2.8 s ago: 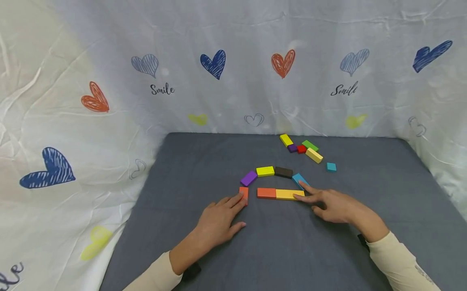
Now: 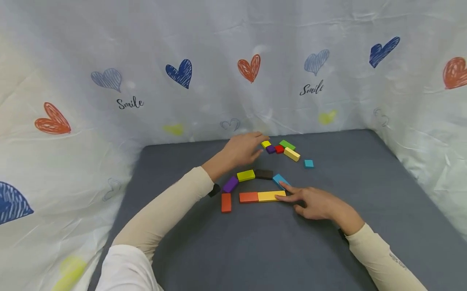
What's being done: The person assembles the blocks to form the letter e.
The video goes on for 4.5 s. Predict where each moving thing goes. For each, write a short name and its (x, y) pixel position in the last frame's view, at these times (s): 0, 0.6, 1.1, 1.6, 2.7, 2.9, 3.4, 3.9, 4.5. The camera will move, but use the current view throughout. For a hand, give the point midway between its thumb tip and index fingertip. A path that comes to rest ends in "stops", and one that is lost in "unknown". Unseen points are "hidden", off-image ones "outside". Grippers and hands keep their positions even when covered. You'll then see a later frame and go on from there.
small dark purple square block: (271, 150) (271, 150) (272, 150) (274, 149) (235, 195) stops
left hand: (265, 146) (271, 148) (272, 152) (272, 152) (235, 196) (235, 199) (235, 200) (237, 199) (224, 206)

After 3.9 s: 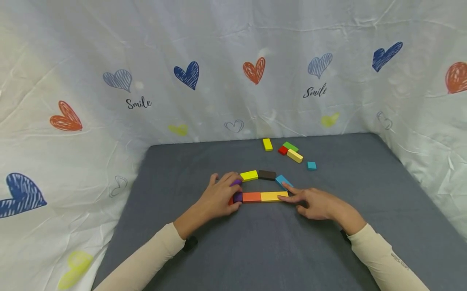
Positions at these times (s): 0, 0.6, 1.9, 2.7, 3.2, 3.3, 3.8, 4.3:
bright yellow rectangular block: (267, 145) (267, 145) (267, 145) (267, 145) (267, 145) (267, 145) (272, 145) (256, 147)
left hand: (240, 198) (227, 204) (234, 187) (260, 147) (269, 140) (269, 140) (270, 146) (251, 149)

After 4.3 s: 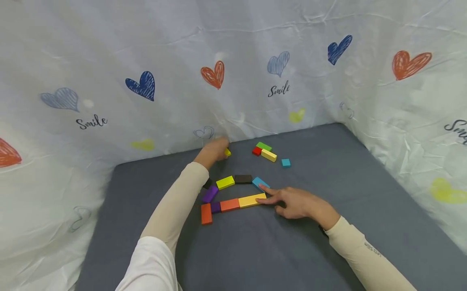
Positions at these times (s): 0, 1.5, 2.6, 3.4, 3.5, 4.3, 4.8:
bright yellow rectangular block: (227, 152) (208, 253) (210, 236) stops
left hand: (224, 154) (211, 272) (212, 257) (212, 254) (212, 254) (212, 251) (217, 223)

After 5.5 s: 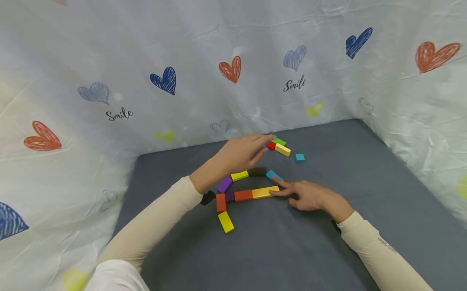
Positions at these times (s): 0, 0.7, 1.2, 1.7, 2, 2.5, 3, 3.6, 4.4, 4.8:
pale yellow rectangular block: (282, 150) (282, 150) (284, 156) (280, 161) (276, 159) (255, 162) (251, 214) (245, 238) (243, 235) (242, 235)
left hand: (269, 144) (285, 145) (281, 154) (279, 162) (274, 160) (256, 165) (252, 217) (245, 240) (238, 237) (236, 237)

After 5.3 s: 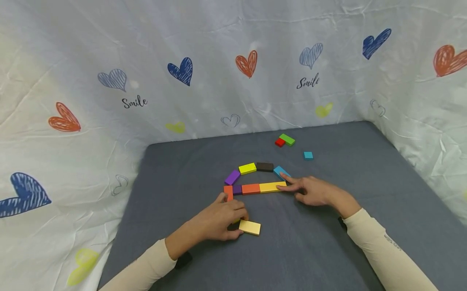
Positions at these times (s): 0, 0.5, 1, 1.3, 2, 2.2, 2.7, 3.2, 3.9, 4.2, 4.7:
green rectangular block: (287, 139) (287, 139) (287, 139) (287, 139) (287, 139) (287, 139) (287, 139) (287, 139) (291, 142) (291, 142) (299, 141)
left hand: (243, 228) (242, 228) (243, 229) (248, 218) (260, 161) (266, 149) (284, 137) (289, 135) (293, 142) (291, 144) (299, 143)

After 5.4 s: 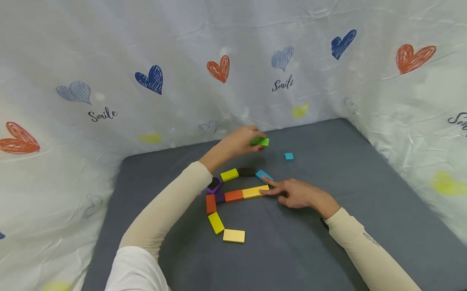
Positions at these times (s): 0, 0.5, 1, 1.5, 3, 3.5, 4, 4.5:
green rectangular block: (260, 141) (251, 189) (256, 229) (255, 233) stops
left hand: (262, 144) (254, 190) (259, 231) (259, 236) (259, 235) (258, 224) (250, 180) (252, 146)

